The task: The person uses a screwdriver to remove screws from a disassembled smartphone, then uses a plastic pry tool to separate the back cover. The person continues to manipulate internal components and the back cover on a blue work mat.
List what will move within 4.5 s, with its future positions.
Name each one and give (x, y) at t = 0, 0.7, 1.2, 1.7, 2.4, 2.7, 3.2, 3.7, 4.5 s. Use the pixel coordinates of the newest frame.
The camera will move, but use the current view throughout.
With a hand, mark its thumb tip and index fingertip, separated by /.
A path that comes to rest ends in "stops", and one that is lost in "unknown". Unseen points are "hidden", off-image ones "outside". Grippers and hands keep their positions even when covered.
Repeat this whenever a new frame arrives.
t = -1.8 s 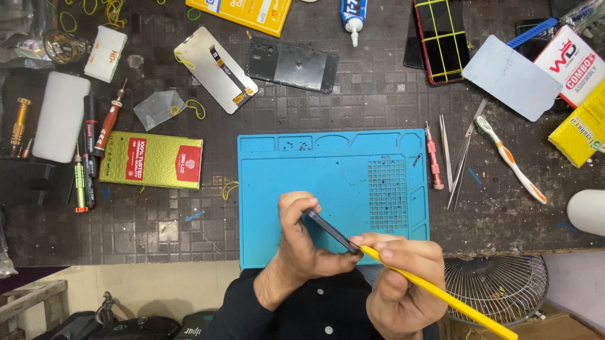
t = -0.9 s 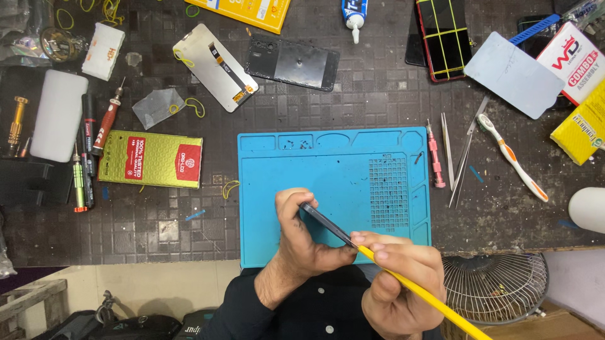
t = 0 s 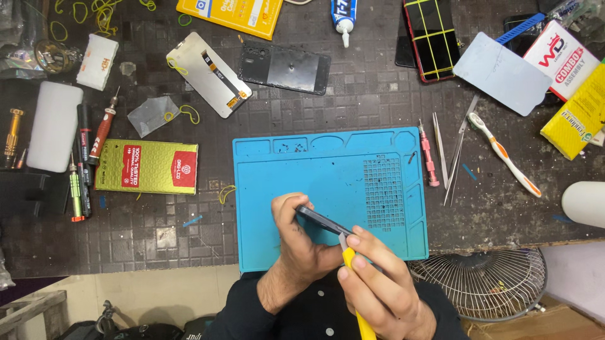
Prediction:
opened smartphone body: (322, 223) (326, 216) (309, 202) (298, 205) (295, 211) (294, 212) (299, 209) (292, 195) (284, 161)
yellow utility knife: (360, 304) (354, 284) (481, 159) (475, 151) stops
left hand: (356, 231)/(305, 197) (357, 223)/(307, 192) (347, 215)/(320, 165) (338, 225)/(324, 174) (337, 229)/(322, 179) (337, 231)/(323, 180) (338, 231)/(329, 179) (332, 214)/(319, 160) (324, 172)/(307, 123)
right hand: (346, 266)/(344, 265) (342, 252)/(341, 253) (460, 175)/(462, 193) (386, 191)/(393, 180) (347, 209)/(345, 210) (350, 214)/(347, 216) (346, 215)/(354, 222) (340, 193)/(336, 189) (343, 144)/(339, 150)

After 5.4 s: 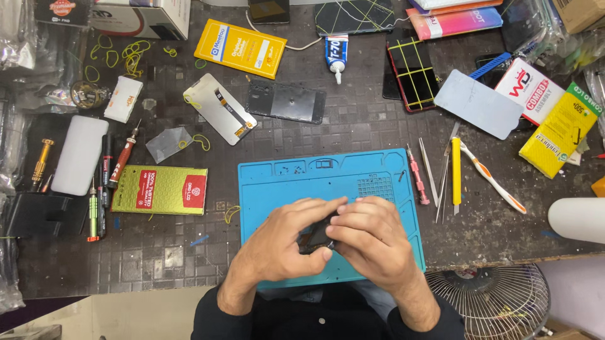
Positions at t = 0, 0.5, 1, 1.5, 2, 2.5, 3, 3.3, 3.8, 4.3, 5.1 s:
opened smartphone body: (317, 234) (324, 226) (312, 221) (309, 223) (309, 226) (308, 229) (307, 233) (322, 223) (317, 212) (315, 209) (313, 206)
left hand: (327, 258)/(341, 199) (279, 185)/(271, 165) (292, 195)/(282, 181) (289, 197)/(281, 184) (291, 203)/(281, 189) (291, 205)/(284, 194) (294, 202)/(283, 189) (318, 199)/(284, 174) (323, 186)/(294, 164) (323, 187)/(291, 163) (333, 203)/(292, 150)
right hand: (330, 240)/(333, 227) (359, 251)/(370, 246) (346, 254)/(347, 239) (348, 254)/(346, 242) (346, 254)/(349, 246) (342, 251)/(343, 245) (330, 265)/(340, 253) (341, 267)/(362, 265) (344, 260)/(349, 247) (344, 254)/(350, 234) (347, 269)/(352, 264)

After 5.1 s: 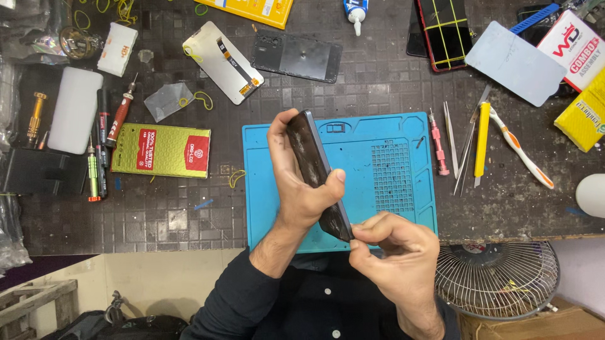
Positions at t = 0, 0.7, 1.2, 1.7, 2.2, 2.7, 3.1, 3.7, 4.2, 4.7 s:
opened smartphone body: (319, 175) (321, 187) (332, 196) (340, 196) (352, 218) (359, 215) (334, 183) (320, 175) (311, 173) (309, 175)
left hand: (341, 171)/(297, 112) (343, 186)/(314, 134) (345, 207)/(331, 155) (360, 228)/(340, 156) (362, 230)/(359, 185) (364, 232)/(352, 209) (336, 186)/(296, 133) (331, 155)/(295, 118) (324, 160)/(286, 120) (326, 169)/(288, 122)
right hand: (353, 241)/(358, 236) (342, 222)/(342, 214) (353, 206)/(354, 200) (368, 204)/(374, 191) (378, 229)/(378, 218) (367, 225)/(381, 217) (341, 231)/(366, 230) (346, 227)/(352, 212) (341, 223)/(348, 222) (341, 232)/(343, 226)

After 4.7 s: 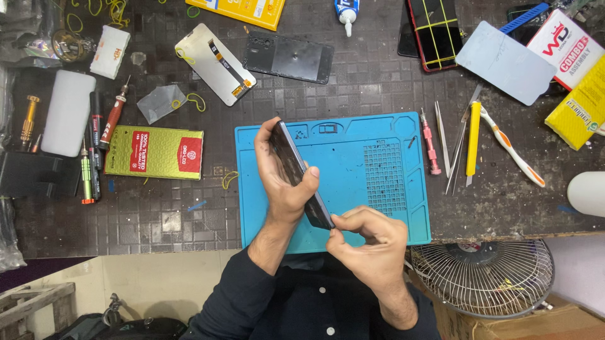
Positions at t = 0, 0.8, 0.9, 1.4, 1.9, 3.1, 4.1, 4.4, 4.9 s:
opened smartphone body: (301, 174) (308, 191) (309, 192) (311, 194) (317, 198) (336, 216) (337, 213) (331, 205) (334, 204)
left hand: (317, 167)/(280, 121) (321, 180)/(303, 141) (324, 181)/(304, 142) (334, 186)/(310, 151) (330, 201)/(321, 161) (355, 222)/(344, 194) (352, 235)/(328, 178) (339, 224)/(341, 188) (347, 228)/(354, 196)
right hand: (333, 230)/(335, 224) (332, 231)/(330, 213) (332, 228)/(331, 214) (332, 218)/(331, 202) (334, 215)/(338, 213) (363, 218)/(365, 205) (371, 235)/(373, 217) (367, 235)/(364, 210) (376, 220)/(379, 216)

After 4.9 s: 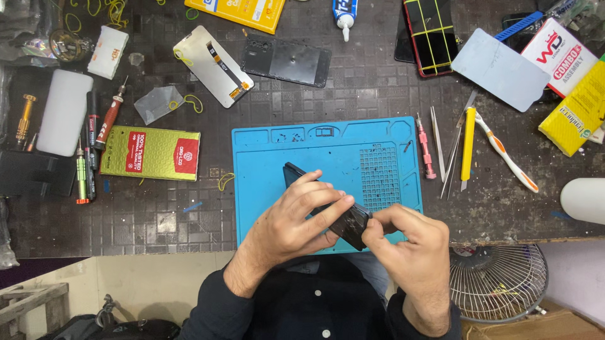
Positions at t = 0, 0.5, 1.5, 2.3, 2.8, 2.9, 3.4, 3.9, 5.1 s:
opened smartphone body: (331, 208) (304, 190) (291, 195) (308, 210) (312, 212) (311, 211) (311, 213) (310, 212) (322, 210)
black phone midframe: hidden (314, 185) (325, 167) (326, 86) stops
small black motherboard cover: hidden hidden (270, 171) (300, 176) (304, 178) (303, 177) (334, 120) (311, 96) (311, 96)
left hand: (343, 232)/(351, 200) (307, 214)/(293, 145) (294, 194)/(293, 152) (276, 173)/(325, 167) (283, 173)/(325, 176) (282, 174)/(326, 181) (284, 176)/(331, 169) (288, 176)/(330, 168) (274, 180)/(295, 155)
right hand: (371, 224)/(375, 221) (345, 241)/(362, 197) (337, 209)/(358, 158) (320, 171)/(327, 119) (310, 197)/(303, 166) (311, 190)/(304, 165) (346, 116)/(348, 116) (343, 91)/(347, 87) (320, 246)/(358, 198)

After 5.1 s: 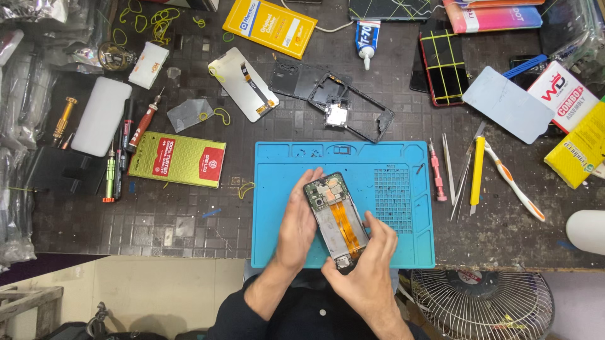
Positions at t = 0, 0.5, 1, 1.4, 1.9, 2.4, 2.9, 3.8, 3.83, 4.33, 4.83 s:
opened smartphone body: (337, 222) (351, 212) (342, 208) (342, 208) (336, 207) stops
left hand: (294, 190)/(313, 169) (285, 229)/(277, 217) (282, 226)/(274, 213) (287, 225)/(279, 215) (293, 280)/(294, 233) (304, 272)/(295, 221) (326, 230)/(316, 203) stops
right hand: (332, 258)/(372, 213) (342, 246)/(387, 206) (331, 254)/(374, 211) (330, 254)/(370, 214) (333, 251)/(363, 217) (342, 245)/(361, 217) (366, 218)/(364, 213) (352, 210)/(352, 199) (352, 210)/(352, 199) (365, 207)/(361, 201) (373, 210)/(370, 206)

